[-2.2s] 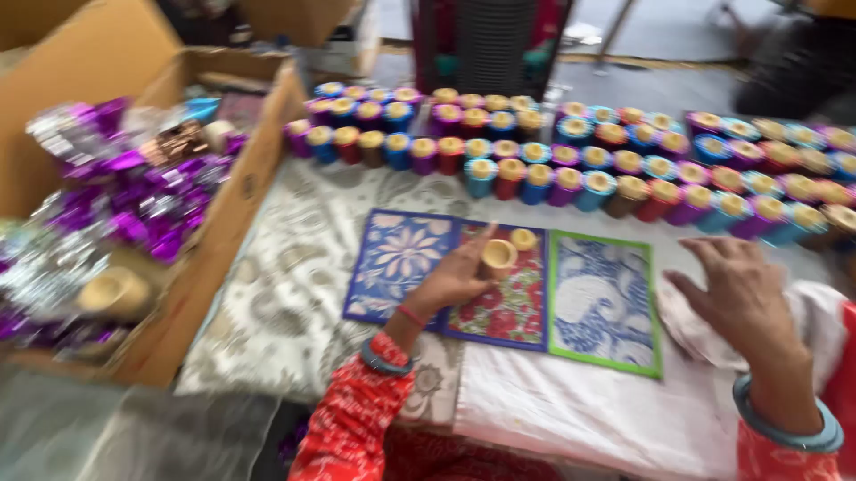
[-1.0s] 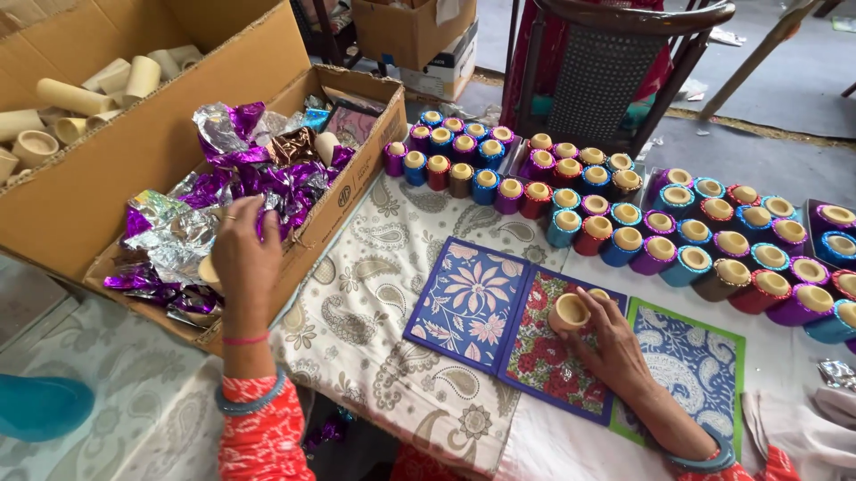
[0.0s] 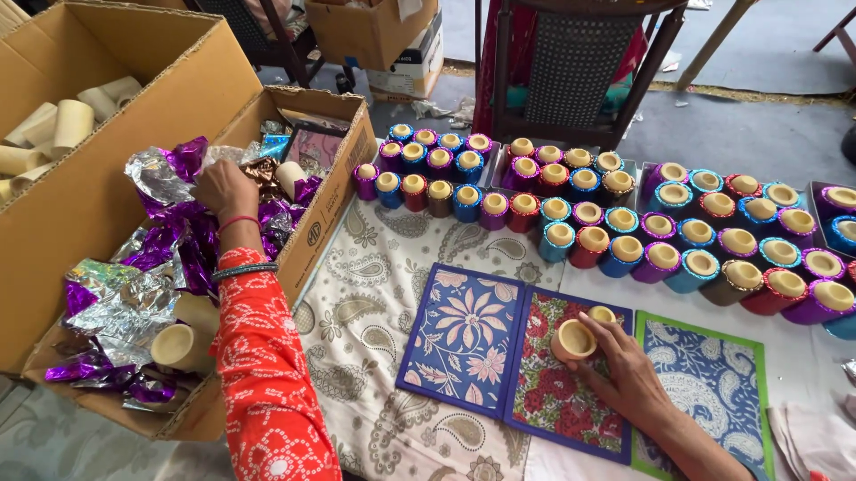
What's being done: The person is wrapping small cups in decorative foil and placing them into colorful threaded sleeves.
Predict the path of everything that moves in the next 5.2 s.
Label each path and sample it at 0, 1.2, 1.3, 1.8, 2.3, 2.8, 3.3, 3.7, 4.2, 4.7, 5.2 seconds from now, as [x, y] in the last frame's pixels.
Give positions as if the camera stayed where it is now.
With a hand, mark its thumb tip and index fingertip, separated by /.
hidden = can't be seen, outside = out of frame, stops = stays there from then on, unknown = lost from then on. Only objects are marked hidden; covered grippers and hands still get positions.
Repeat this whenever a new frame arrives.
cream cylindrical cup: [574, 341] hidden hidden [583, 327] [583, 327] hidden hidden hidden hidden [570, 332] [678, 328]
copper and silver foil sheet: [261, 175] [641, 419] [630, 406] [626, 400] [623, 379] [615, 357] [638, 350] [611, 313] [559, 317] [521, 324] [586, 376]
left hand: [237, 180]/[231, 181] [558, 336]/[571, 333] [564, 333]/[565, 329] [555, 317]/[558, 320] [563, 329]/[567, 324] [518, 299]/[521, 296] [512, 298]/[515, 296] [529, 321]/[540, 307] [484, 280]/[492, 300] [466, 269]/[468, 274] [548, 331]/[524, 351]
right hand: [572, 368]/[583, 313] [636, 342]/[611, 327] [621, 353]/[608, 334] [635, 363]/[611, 337] [639, 349]/[629, 347] [665, 345]/[668, 336] [672, 364]/[670, 321] [639, 399]/[631, 388] [562, 434]/[548, 415] [571, 359]/[578, 306] [663, 335]/[709, 298]

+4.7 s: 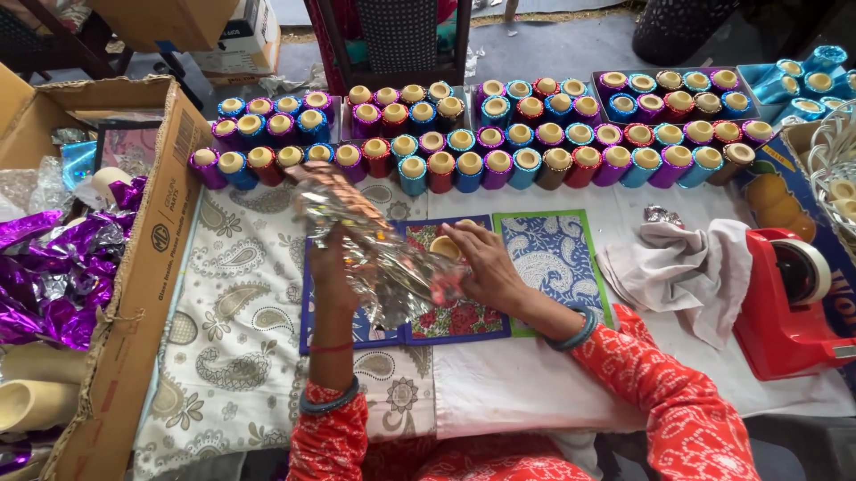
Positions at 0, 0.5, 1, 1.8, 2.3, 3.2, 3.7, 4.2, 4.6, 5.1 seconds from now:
cream cylindrical cup: [444, 250] [519, 214] [464, 257] [459, 249] [458, 251] [456, 252] [455, 250] stops
copper and silver foil sheet: [374, 250] [461, 282] [457, 300] [453, 290] [447, 288] [457, 308] [465, 299] [466, 300] [465, 301] [456, 295]
left hand: [340, 226]/[346, 231] [436, 259]/[421, 285] [429, 276]/[410, 281] [450, 283]/[434, 243] [428, 292]/[421, 261] [456, 268]/[441, 254] [453, 269]/[440, 261] [446, 272]/[437, 260] [454, 266]/[436, 255] [449, 269]/[435, 212]
right hand: [456, 274]/[445, 225] [513, 225]/[537, 181] [463, 278]/[464, 239] [456, 269]/[461, 233] [460, 272]/[456, 234] [478, 247]/[484, 223] [475, 236]/[484, 228] [479, 234]/[468, 222] [472, 232]/[468, 225] [481, 254]/[469, 244]

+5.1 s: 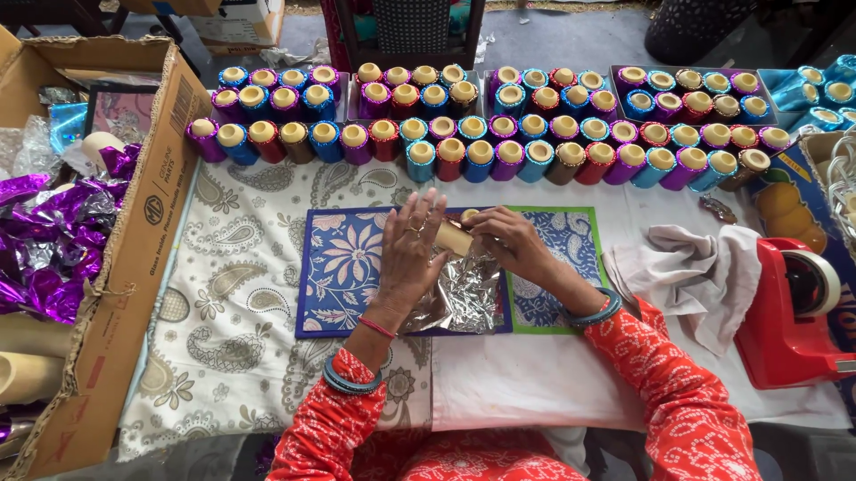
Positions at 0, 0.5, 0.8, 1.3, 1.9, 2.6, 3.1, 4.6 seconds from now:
copper and silver foil sheet: [457, 283] [464, 281] [464, 284] [449, 281] [457, 285] [449, 270] [452, 277] [449, 263]
left hand: [451, 257]/[442, 198] [454, 258]/[452, 227] [451, 255]/[452, 229] [405, 250]/[382, 210] [444, 263]/[440, 223] [434, 328]/[423, 303] [444, 244]/[446, 223] [440, 248]/[441, 213]
right hand: [486, 244]/[474, 232] [488, 234]/[487, 233] [460, 234]/[461, 219] [461, 243]/[460, 223] [459, 254]/[459, 227] [455, 240]/[456, 213] [453, 244]/[453, 214] [461, 245]/[458, 214]

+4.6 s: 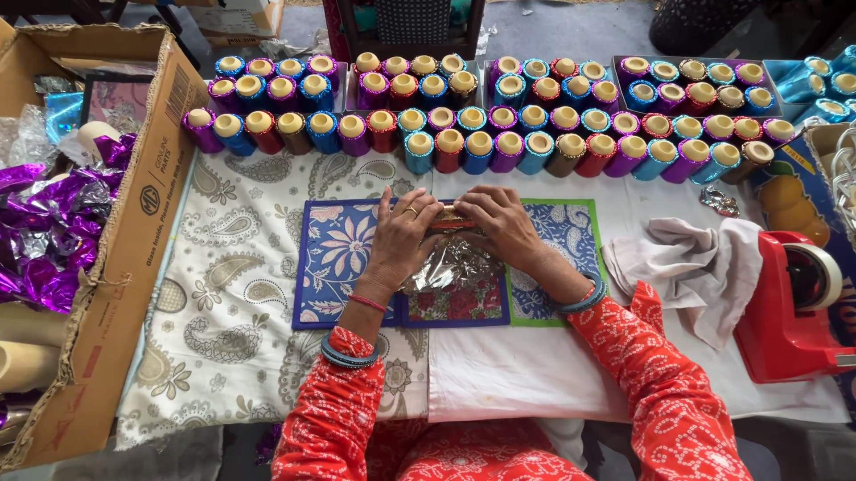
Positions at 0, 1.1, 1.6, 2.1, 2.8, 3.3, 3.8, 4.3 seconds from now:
copper and silver foil sheet: [448, 255] [447, 252] [444, 245] [452, 254] [449, 253] [448, 252] [434, 242] [444, 241]
left hand: [439, 241]/[440, 205] [439, 241]/[439, 202] [437, 240]/[438, 212] [436, 239]/[441, 207] [437, 245]/[441, 219] [435, 247]/[439, 218] [406, 223]/[399, 194] [433, 249]/[436, 221]

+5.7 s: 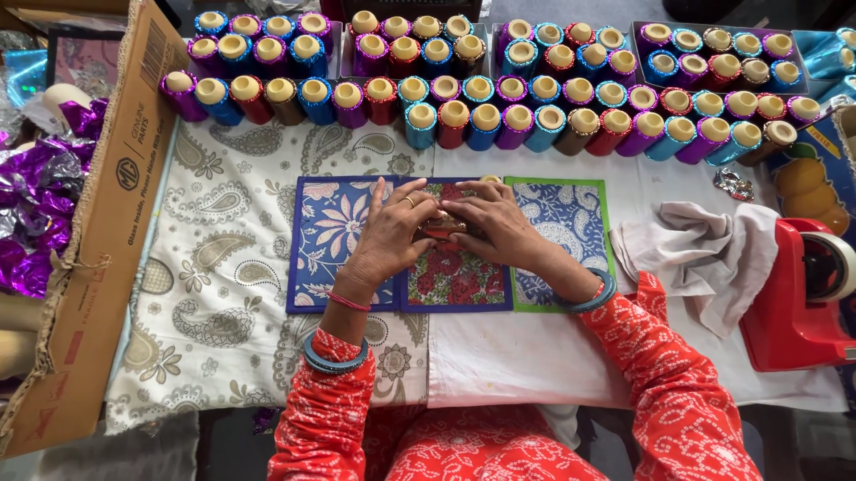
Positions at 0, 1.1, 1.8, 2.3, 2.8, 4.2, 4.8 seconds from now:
copper and silver foil sheet: [443, 230] [441, 237] [464, 194] [449, 193] [430, 186] [472, 226] [466, 220]
left hand: [432, 243]/[437, 214] [436, 263]/[428, 218] [427, 193]/[454, 182] [455, 209]/[464, 186] [428, 187]/[442, 183] [481, 245]/[462, 195] [483, 243]/[462, 197]
right hand: [453, 238]/[442, 201] [448, 258]/[442, 219] [498, 199]/[468, 188] [468, 210]/[454, 192] [442, 235]/[456, 179] [498, 241]/[492, 218] [476, 226]/[482, 199]

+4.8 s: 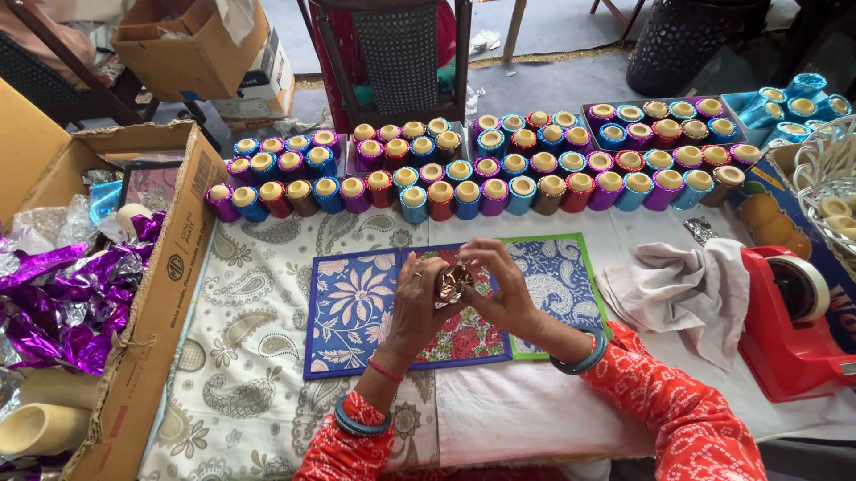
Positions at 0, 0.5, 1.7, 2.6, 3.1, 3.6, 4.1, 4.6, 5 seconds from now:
copper and silver foil sheet: [452, 283] [446, 278] [435, 259] [446, 275] [459, 280] [443, 276] [439, 271] [448, 283] [451, 287]
left hand: [471, 302]/[446, 264] [466, 298]/[437, 262] [448, 286]/[422, 258] [458, 294]/[428, 259] [464, 303]/[440, 267] [457, 294]/[429, 263] [458, 290]/[427, 263] [466, 308]/[439, 269] [469, 306]/[440, 272]
right hand: [461, 287]/[462, 263] [475, 296]/[452, 283] [486, 255]/[491, 252] [455, 289]/[454, 277] [459, 286]/[458, 266] [443, 314]/[438, 282] [473, 280]/[466, 265] [454, 304]/[453, 287] [465, 273]/[461, 260]

